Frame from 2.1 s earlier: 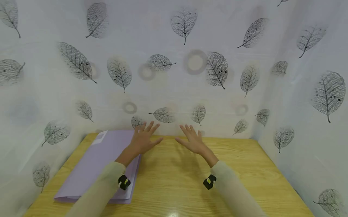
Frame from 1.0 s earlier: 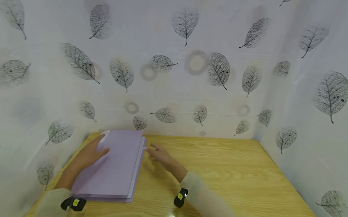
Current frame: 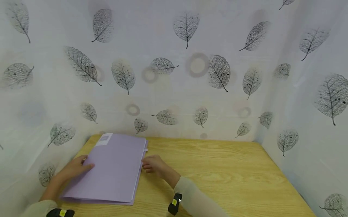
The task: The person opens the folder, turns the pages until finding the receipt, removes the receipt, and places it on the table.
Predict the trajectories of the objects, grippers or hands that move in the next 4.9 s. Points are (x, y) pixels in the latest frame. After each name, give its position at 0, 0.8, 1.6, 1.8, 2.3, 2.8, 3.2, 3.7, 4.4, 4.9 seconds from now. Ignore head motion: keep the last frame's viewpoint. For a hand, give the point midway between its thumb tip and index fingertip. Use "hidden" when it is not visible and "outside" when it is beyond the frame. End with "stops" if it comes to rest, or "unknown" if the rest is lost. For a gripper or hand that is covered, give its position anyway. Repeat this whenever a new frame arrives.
purple folder: (113, 167) (128, 166) (163, 164) (171, 164) (179, 163) stops
left hand: (89, 160) (104, 162) (140, 161) (148, 160) (157, 160) (159, 161) (158, 161) (164, 166) (174, 185) (180, 187)
right hand: (141, 162) (155, 159) (186, 157) (193, 157) (202, 156) (202, 157) (202, 158) (203, 157) (202, 162) (202, 164)

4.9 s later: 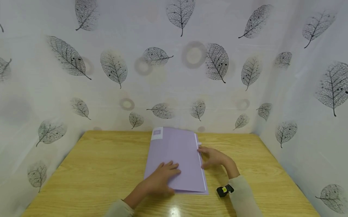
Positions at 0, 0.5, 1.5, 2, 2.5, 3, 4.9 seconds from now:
purple folder: (175, 159) (175, 159) (175, 158) (173, 157) (164, 159) (152, 158) (152, 163)
left hand: (177, 183) (180, 184) (182, 182) (184, 169) (164, 150) (129, 138) (107, 165)

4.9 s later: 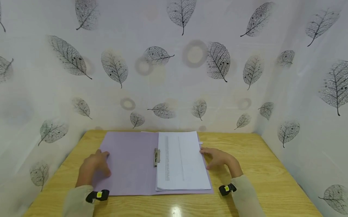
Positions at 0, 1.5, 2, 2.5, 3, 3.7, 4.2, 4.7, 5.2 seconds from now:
left hand: (108, 165) (144, 143) (166, 152) (162, 156) (161, 157) (161, 157) (161, 157) (160, 160) (162, 170)
right hand: (203, 161) (202, 159) (198, 150) (198, 146) stops

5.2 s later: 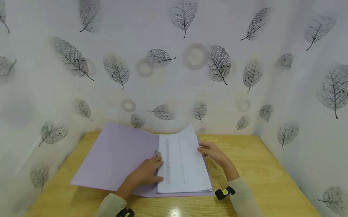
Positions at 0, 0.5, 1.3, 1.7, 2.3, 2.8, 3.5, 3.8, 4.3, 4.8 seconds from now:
white sheet with narrow printed table: (182, 161) (182, 160) (169, 156) (161, 151) (152, 155) (146, 158) (142, 160) stops
right hand: (198, 146) (196, 146) (176, 155) (171, 160) (167, 162) (165, 166) (183, 150) (191, 147) (197, 149) (197, 150)

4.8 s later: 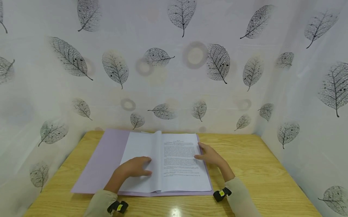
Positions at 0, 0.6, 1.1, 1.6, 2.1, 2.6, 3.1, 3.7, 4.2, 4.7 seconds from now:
white sheet with text paragraphs: (183, 162) (183, 161) (183, 160) (182, 160) (182, 159) (178, 159) (170, 160) (169, 158) (164, 159) (157, 159)
left hand: (150, 168) (150, 168) (149, 170) (147, 169) (147, 169) (148, 168) (155, 152) (169, 159) (167, 161) (166, 162)
right hand: (197, 149) (197, 147) (199, 144) (198, 147) (186, 154) (178, 156) (173, 159) (174, 155) (173, 155) (182, 149)

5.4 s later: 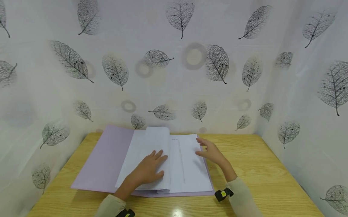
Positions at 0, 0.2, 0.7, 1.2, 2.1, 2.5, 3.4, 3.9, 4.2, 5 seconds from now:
white sheet with text paragraphs: (155, 159) (153, 159) (151, 159) (150, 159) (146, 160) (143, 161) stops
white sheet with narrow printed table: (185, 163) (185, 163) (185, 163) (185, 163) (185, 163) (185, 163) (185, 163) (185, 163) (173, 164) (171, 164)
left hand: (165, 164) (164, 164) (161, 163) (160, 163) (157, 164) stops
right hand: (196, 146) (197, 147) (198, 150) (196, 152) (195, 151) (195, 137) (193, 137) (192, 136) (192, 134) (196, 140)

